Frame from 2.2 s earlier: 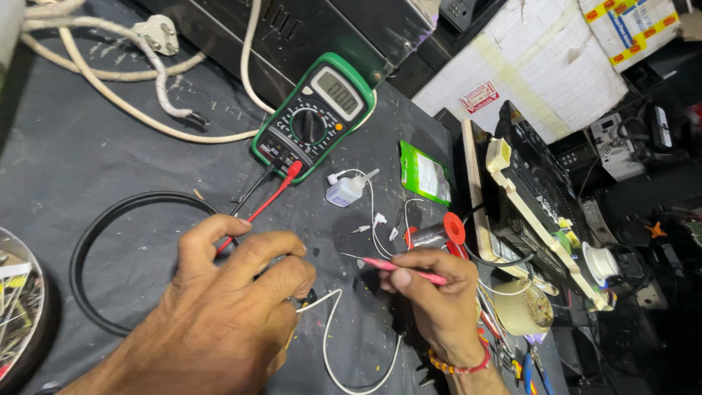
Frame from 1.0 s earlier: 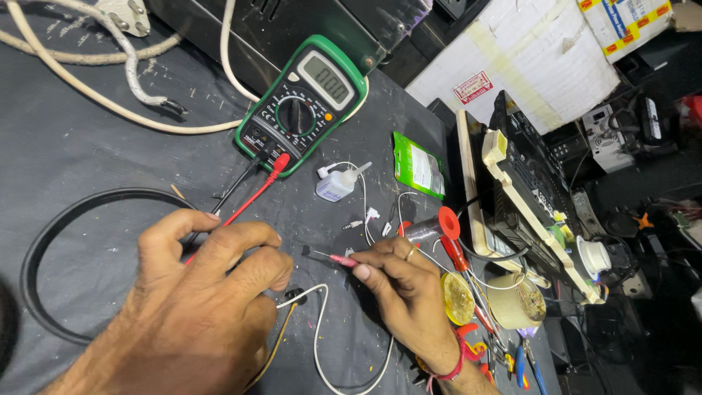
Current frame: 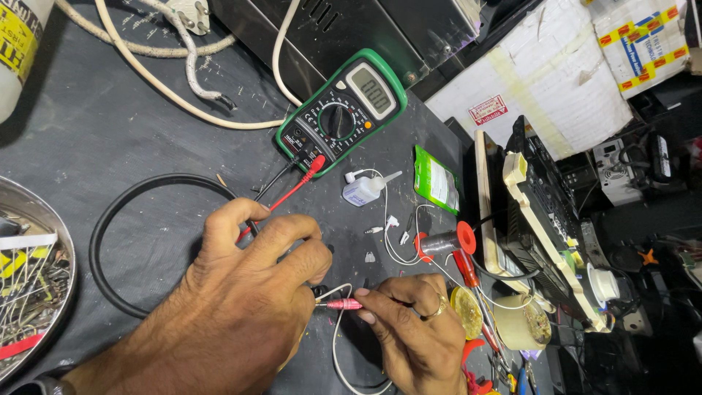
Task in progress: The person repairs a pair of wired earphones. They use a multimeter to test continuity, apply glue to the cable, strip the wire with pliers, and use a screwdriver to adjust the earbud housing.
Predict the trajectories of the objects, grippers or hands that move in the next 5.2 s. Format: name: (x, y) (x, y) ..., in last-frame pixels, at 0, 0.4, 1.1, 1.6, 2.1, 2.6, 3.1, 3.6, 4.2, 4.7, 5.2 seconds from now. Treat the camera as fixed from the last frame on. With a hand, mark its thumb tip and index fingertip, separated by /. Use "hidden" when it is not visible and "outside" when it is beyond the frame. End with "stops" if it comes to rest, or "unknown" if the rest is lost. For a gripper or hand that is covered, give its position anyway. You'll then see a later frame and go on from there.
pink precision screwdriver: (350, 304) (350, 306) (352, 308) (351, 310) (350, 310) (355, 310) (382, 307) (372, 262) (365, 267) (358, 311) (352, 312)
right hand: (354, 312)/(363, 291) (354, 316)/(363, 294) (354, 316)/(365, 294) (355, 317)/(364, 298) (358, 322)/(363, 302) (361, 316)/(368, 300) (391, 311)/(402, 296) (381, 273)/(383, 259) (374, 274)/(374, 263) (367, 321)/(373, 301) (357, 320)/(361, 305)

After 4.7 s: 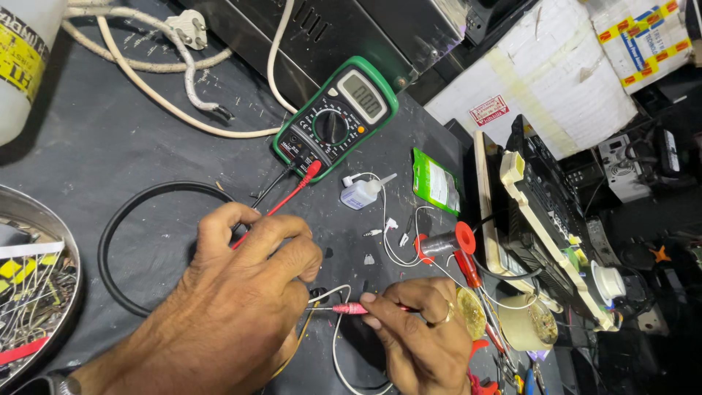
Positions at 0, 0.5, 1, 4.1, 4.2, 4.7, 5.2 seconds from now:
pink precision screwdriver: (355, 308) (350, 310) (349, 311) (391, 277) stops
red-handled long-nose pliers: (478, 357) (478, 357) (478, 357) (454, 354) (466, 371) (507, 375) (380, 314)
black neckband earphones with white and yellow wires: (308, 303) (312, 302) (315, 301) (301, 291) (315, 293) (294, 290) (288, 301)
left hand: (293, 323)/(288, 308) (292, 327)/(289, 306) (295, 326)/(295, 304) (326, 299)/(329, 282) (312, 305)/(313, 286) (283, 315)/(282, 293) (278, 321)/(273, 303)
right hand: (364, 318)/(368, 297) (354, 317)/(356, 301) (352, 320)/(356, 303) (470, 382)/(476, 365) outside/(495, 385) (510, 389)/(485, 361) (402, 339)/(404, 314)

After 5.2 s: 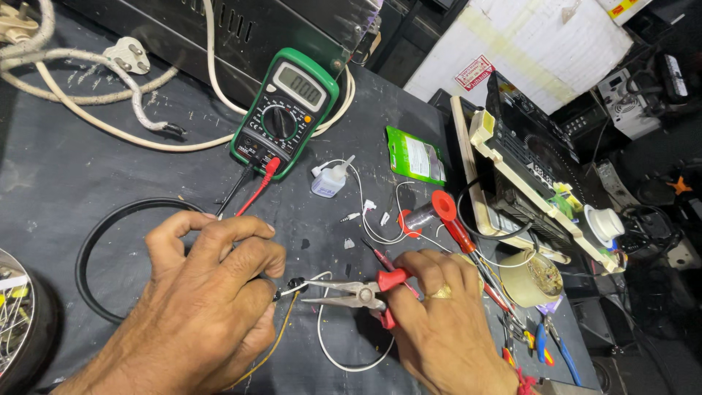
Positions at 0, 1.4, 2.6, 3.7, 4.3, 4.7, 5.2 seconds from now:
red-handled long-nose pliers: (373, 295) (350, 292) (350, 292) (350, 289) (352, 289) (347, 293) (351, 299)
black neckband earphones with white and yellow wires: (276, 295) (279, 297) (277, 297) (271, 295) (271, 293) (257, 296) (265, 297)
left hand: (270, 315)/(261, 299) (271, 317)/(271, 298) (268, 317)/(273, 292) (267, 319)/(270, 287) (258, 321)/(273, 262) (183, 274)/(227, 221) (207, 283)/(242, 230)
right hand: (400, 315)/(397, 292) (377, 306)/(378, 291) (376, 304)/(379, 291) (377, 303)/(380, 289) (380, 305)/(382, 291) (372, 310)/(373, 297) (375, 314)/(376, 299)

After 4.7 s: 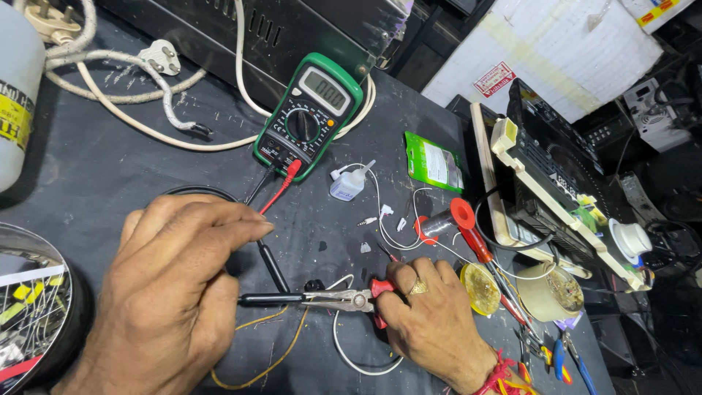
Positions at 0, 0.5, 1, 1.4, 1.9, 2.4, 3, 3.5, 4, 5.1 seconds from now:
black neckband earphones with white and yellow wires: (281, 298) (288, 300) (296, 305) (299, 303) (302, 300) (306, 300) stops
left hand: (216, 275)/(258, 225) (237, 284)/(271, 234) (295, 337)/(297, 293) (297, 324)/(307, 284) (303, 310)/(310, 291) (305, 309)/(312, 290) (307, 307)/(314, 294) (307, 309)/(313, 296) (306, 312)/(310, 297) (302, 313)/(310, 297)

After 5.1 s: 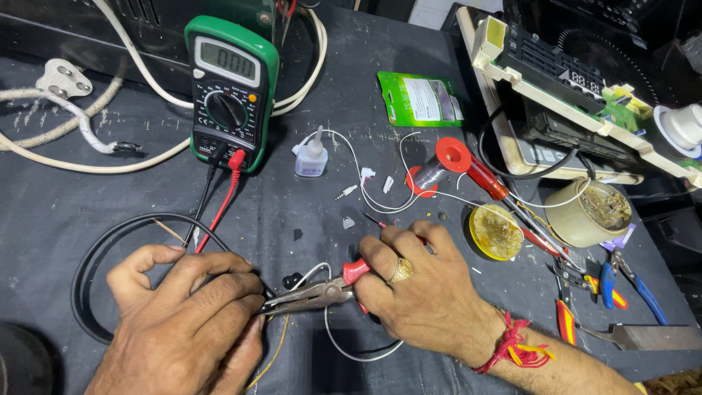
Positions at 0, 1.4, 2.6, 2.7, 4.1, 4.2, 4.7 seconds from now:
red-handled long-nose pliers: (340, 289) (339, 289) (342, 288) (342, 288) (341, 275) (348, 274) (547, 253)
black neckband earphones with white and yellow wires: (264, 307) (265, 304) (267, 304) (266, 304) (243, 289) (239, 283) (172, 274)
left hand: (258, 323)/(259, 306) (261, 316)/(259, 299) (262, 318)/(263, 298) (261, 319)/(262, 297) (206, 311)/(206, 276) (198, 300)/(199, 271) (135, 273)/(145, 227)
right hand: (364, 292)/(373, 279) (367, 291)/(376, 285) (366, 296)/(376, 283) (368, 295)/(376, 281) (373, 283)/(373, 262) (378, 280)/(380, 257) (525, 274)/(553, 262)

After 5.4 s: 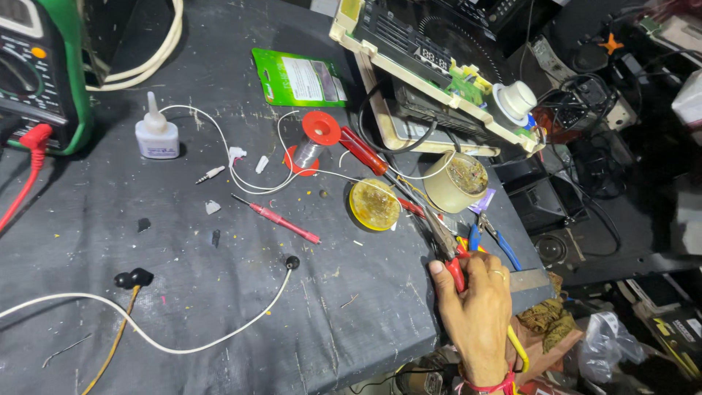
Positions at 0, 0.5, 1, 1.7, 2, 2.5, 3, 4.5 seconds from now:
red-handled long-nose pliers: (450, 252) (446, 252) (440, 265) stops
black neckband earphones with white and yellow wires: (118, 309) (118, 309) (118, 309) (293, 262) (292, 259) (293, 254) (298, 264) (83, 335)
left hand: (102, 285)/(88, 248) (251, 314)/(241, 276) (232, 281)/(230, 242) (280, 262)/(292, 250) (285, 265)/(290, 234) (282, 264)/(281, 237) (283, 274)/(294, 249) (306, 315)/(303, 297)
right hand: (435, 265)/(459, 268) (431, 258)/(460, 261) (300, 273)/(283, 237) (295, 264)/(306, 230) (286, 269)/(295, 247) (300, 262)/(301, 243) (302, 266)/(301, 252) (318, 288)/(324, 258)

